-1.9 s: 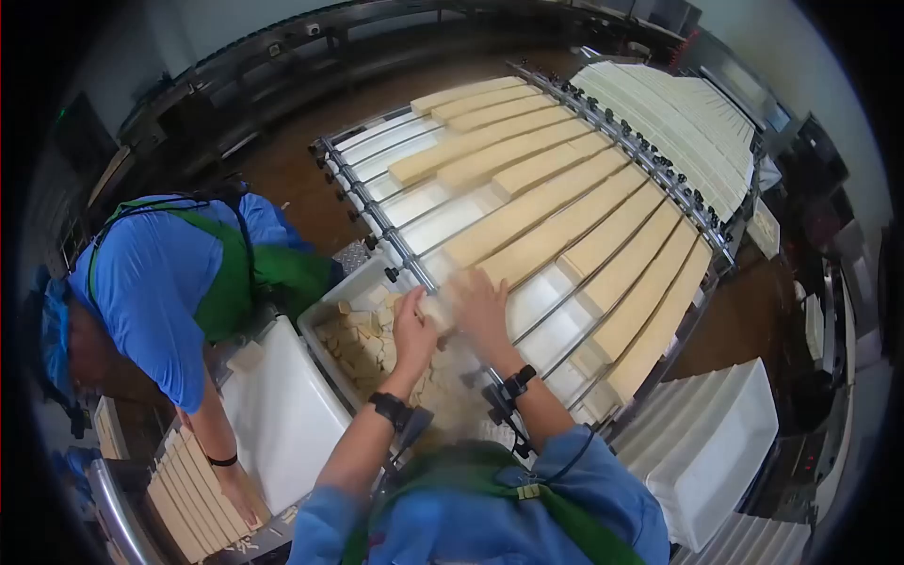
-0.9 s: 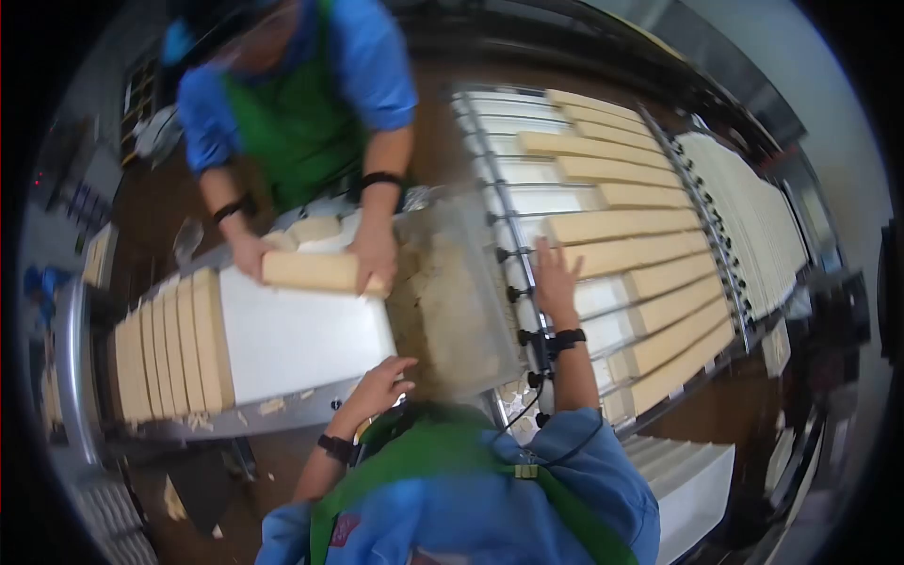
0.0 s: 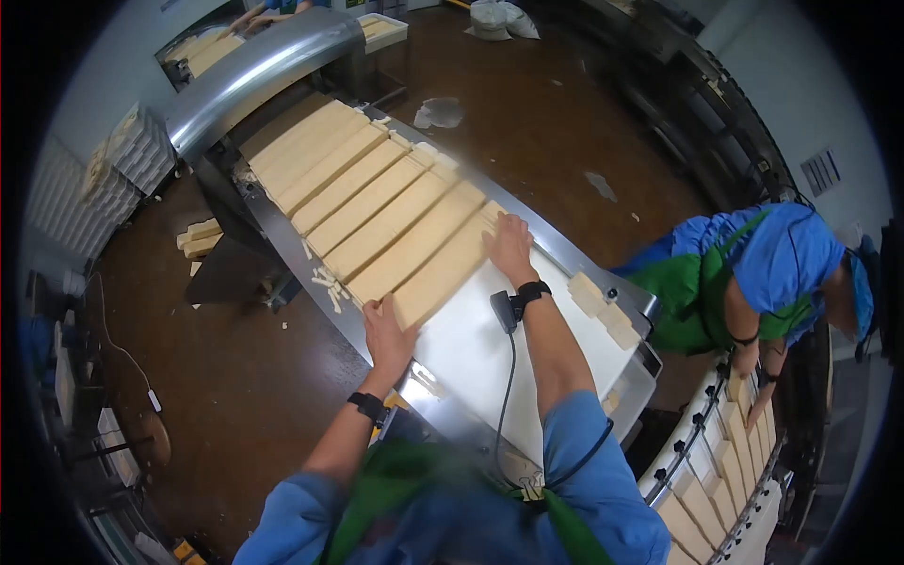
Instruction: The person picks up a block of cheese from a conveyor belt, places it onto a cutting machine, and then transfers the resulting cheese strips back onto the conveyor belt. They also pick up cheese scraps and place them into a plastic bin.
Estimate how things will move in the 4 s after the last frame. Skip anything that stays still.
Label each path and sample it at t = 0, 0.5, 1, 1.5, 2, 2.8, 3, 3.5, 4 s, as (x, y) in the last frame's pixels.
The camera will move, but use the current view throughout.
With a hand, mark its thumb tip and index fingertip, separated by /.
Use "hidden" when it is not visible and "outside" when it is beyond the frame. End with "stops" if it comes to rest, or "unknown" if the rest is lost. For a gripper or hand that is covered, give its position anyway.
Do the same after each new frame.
long pale yellow block: (444, 270) (449, 277) (530, 355) (647, 512) (653, 541) (665, 547) stops
long pale yellow block: hidden hidden hidden hidden hidden (436, 265) (436, 265) (425, 247) (421, 252)
left hand: (415, 326)/(386, 295) (424, 327)/(399, 294) (478, 371)/(486, 329) (623, 506)/(656, 487) (657, 538)/(682, 521) (605, 485)/(626, 471) (530, 436)/(542, 423) (389, 306)/(363, 277) (398, 301)/(370, 272)
right hand: (485, 233)/(500, 214) (487, 236)/(503, 227) (571, 355)/(591, 359) (682, 530)/(682, 532) (671, 545)/(676, 554) (645, 523)/(671, 517) (631, 478)/(659, 461) (463, 248)/(477, 221) (455, 209)/(470, 203)

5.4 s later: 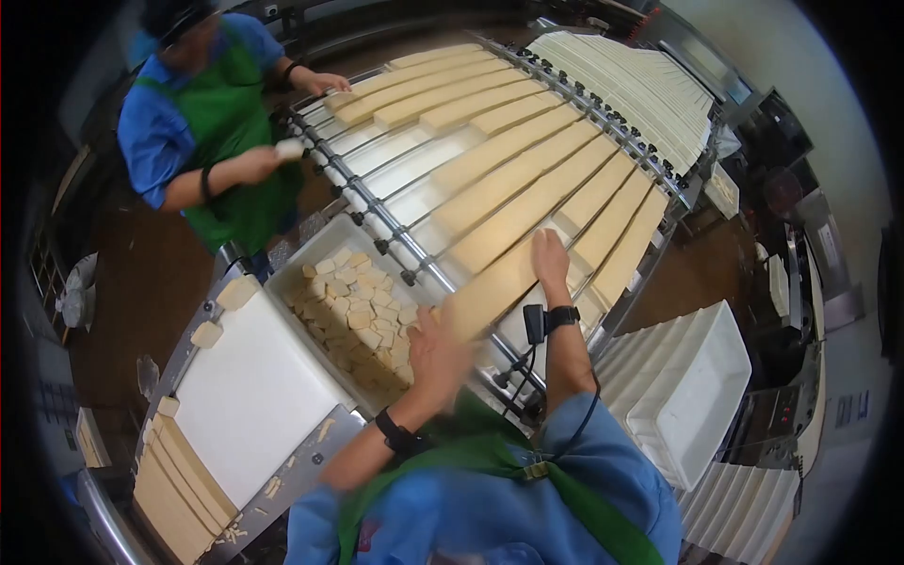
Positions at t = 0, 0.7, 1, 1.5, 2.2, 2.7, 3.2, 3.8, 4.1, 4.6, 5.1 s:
long pale yellow block: (493, 290) (537, 255) (530, 261) (532, 258) hidden hidden hidden hidden hidden hidden hidden
long pale yellow block: hidden hidden hidden hidden (180, 487) (185, 480) (183, 464) (245, 414) (338, 362) (542, 321) (565, 305)
left hand: (470, 346)/(447, 297) (488, 298)/(475, 261) (446, 307)/(435, 273) (315, 405)/(295, 383) (226, 514)/(218, 533) (215, 501)/(202, 516) (213, 489)/(199, 497) (267, 460)/(236, 443) (326, 409)/(290, 384) (516, 369)/(505, 329) (522, 341)/(511, 309)
right hand: (539, 230)/(548, 228) (489, 296)/(501, 262) (485, 295)/(497, 260) (483, 296)/(499, 256) (201, 479)/(181, 474) (165, 446)/(154, 431) (173, 425)/(166, 411) (260, 375)/(267, 353) (387, 309)/(405, 286) (567, 259)/(574, 265) (573, 263)/(587, 260)

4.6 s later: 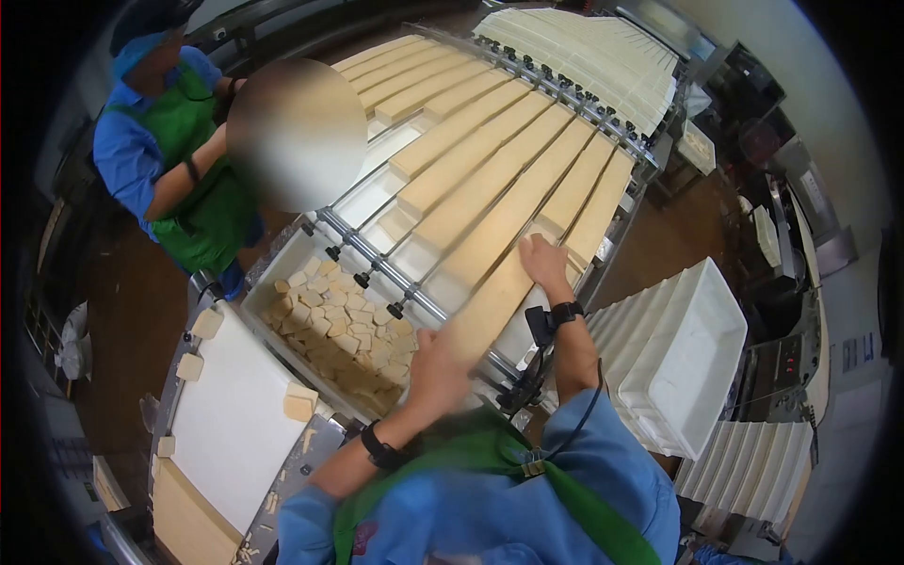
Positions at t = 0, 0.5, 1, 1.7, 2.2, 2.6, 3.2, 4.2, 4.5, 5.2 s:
long pale yellow block: (490, 307) (511, 287) (516, 283) (449, 323) hidden hidden hidden hidden hidden hidden
long pale yellow block: hidden hidden hidden hidden (176, 540) (180, 528) (183, 522) (281, 386) (501, 345) (545, 319)
left hand: (472, 359)/(455, 320) (478, 329)/(463, 297) (458, 331)/(460, 292) (280, 459)/(272, 449) (261, 543)/(251, 549) (223, 532)/(214, 547) (220, 527)/(212, 541) (283, 428)/(249, 405) (468, 405)/(448, 356) (523, 368)/(500, 332)
right hand: (523, 236)/(533, 241) (528, 239)/(543, 234) (478, 326)/(479, 287) (313, 397)/(286, 367) (237, 534)/(222, 527) (174, 491)/(160, 479) (173, 483)/(163, 469) (329, 326)/(350, 305) (567, 270)/(570, 267) (564, 258)/(580, 247)

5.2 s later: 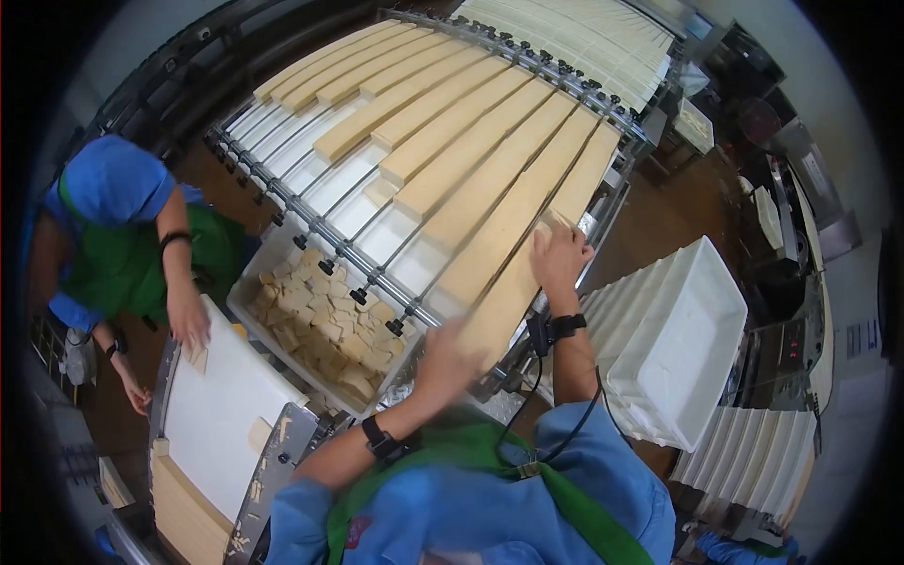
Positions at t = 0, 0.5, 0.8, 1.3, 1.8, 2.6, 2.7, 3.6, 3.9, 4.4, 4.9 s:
long pale yellow block: (507, 301) (522, 282) (521, 282) (519, 278) (515, 284) (515, 284) (515, 284) (515, 284) (515, 284) hidden hidden
small pale square scrap: (260, 434) (260, 434) (260, 434) (260, 434) (262, 424) (267, 421) (268, 414) (267, 408) (257, 424) hidden hidden
left hand: (484, 354)/(460, 315) (488, 336)/(467, 295) (473, 338)/(461, 296) (340, 363)/(322, 347) (317, 414)/(271, 403) (312, 411)/(274, 402) (312, 411)/(275, 401) (311, 413)/(274, 403) (266, 450)/(237, 447) (221, 521)/(219, 537) (215, 513)/(206, 527)
right hand: (534, 235)/(552, 223) (515, 300)/(531, 271) (481, 342)/(489, 296) (472, 333)/(486, 287) (431, 362)/(419, 314) (424, 369)/(404, 339) (426, 370)/(406, 337) (396, 376)/(383, 345) (286, 407)/(262, 390) (183, 475)/(168, 468) (166, 469)/(154, 454)

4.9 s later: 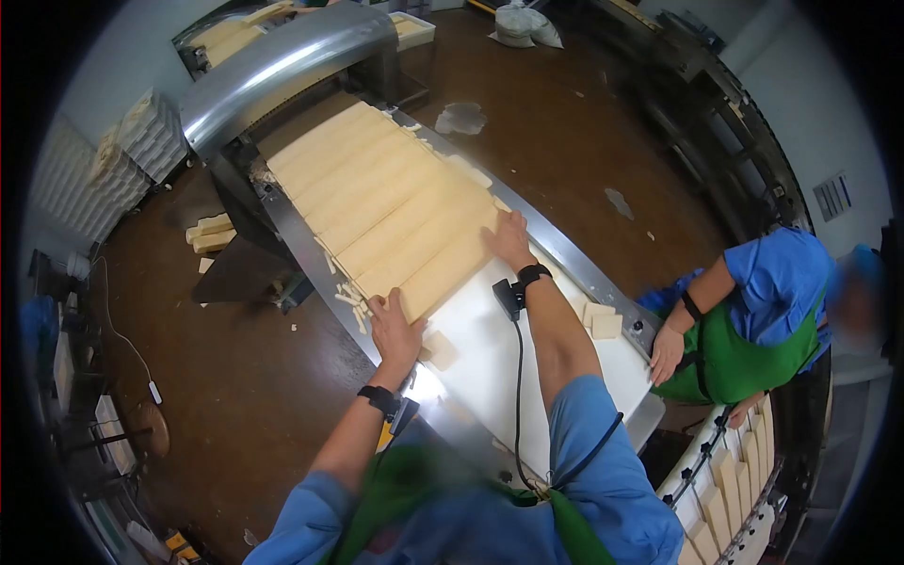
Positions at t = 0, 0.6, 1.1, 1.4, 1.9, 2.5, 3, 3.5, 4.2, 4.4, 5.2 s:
long pale yellow block: (448, 270) (504, 305) (564, 375) (632, 446) (692, 504) (704, 519) (704, 523) (697, 527) stops
left hand: (421, 322)/(396, 289) (466, 341)/(450, 304) (500, 389)/(522, 347) (584, 437)/(611, 410) (691, 514)/(714, 494) (700, 497)/(713, 488) (641, 478)/(662, 464) (562, 470)/(577, 450) (523, 477)/(540, 457) (524, 478)/(539, 453) (527, 468)/(531, 431)
right hand: (481, 230)/(501, 213) (542, 285)/(570, 270) (603, 377)/(622, 382) (659, 455)/(672, 461) (709, 515)/(705, 520) (696, 499)/(711, 498) (695, 502)/(718, 492) (679, 503)/(705, 504) (653, 522)/(674, 521) stops

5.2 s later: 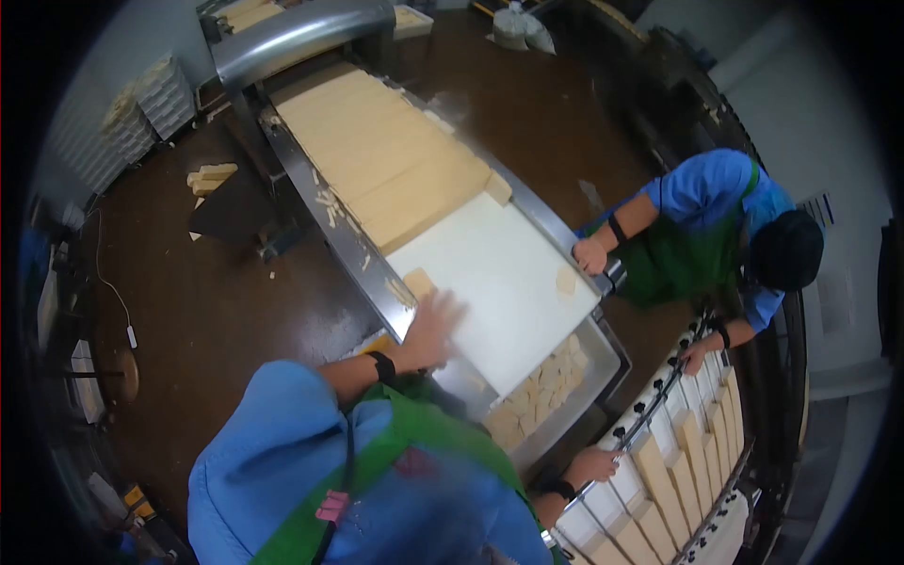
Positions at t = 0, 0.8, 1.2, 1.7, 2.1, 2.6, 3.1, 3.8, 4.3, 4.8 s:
long pale yellow block: (429, 205) (429, 205) (429, 205) (439, 213) (450, 220) (514, 289) (635, 446) (645, 484) (657, 496) (660, 497)
small pale square scrap: (418, 284) (505, 344) (504, 342) (504, 342) (504, 342) hidden hidden hidden hidden hidden
left hand: (460, 349)/(463, 305) (501, 354)/(505, 326) (396, 262)/(375, 237) (413, 250)/(393, 220) (424, 253)/(406, 226) (458, 297)/(469, 260) (590, 417)/(626, 402) (642, 463)/(661, 444) (637, 463)/(654, 455) (570, 395)/(593, 389)
right hand: (602, 451)/(627, 453) (600, 450)/(627, 451) (521, 290)/(532, 269) (476, 181)/(489, 175) (489, 196)/(503, 196) (557, 295)/(571, 302) (658, 471)/(661, 478) (657, 494)/(659, 507) (627, 466)/(650, 467) (622, 462)/(631, 455)

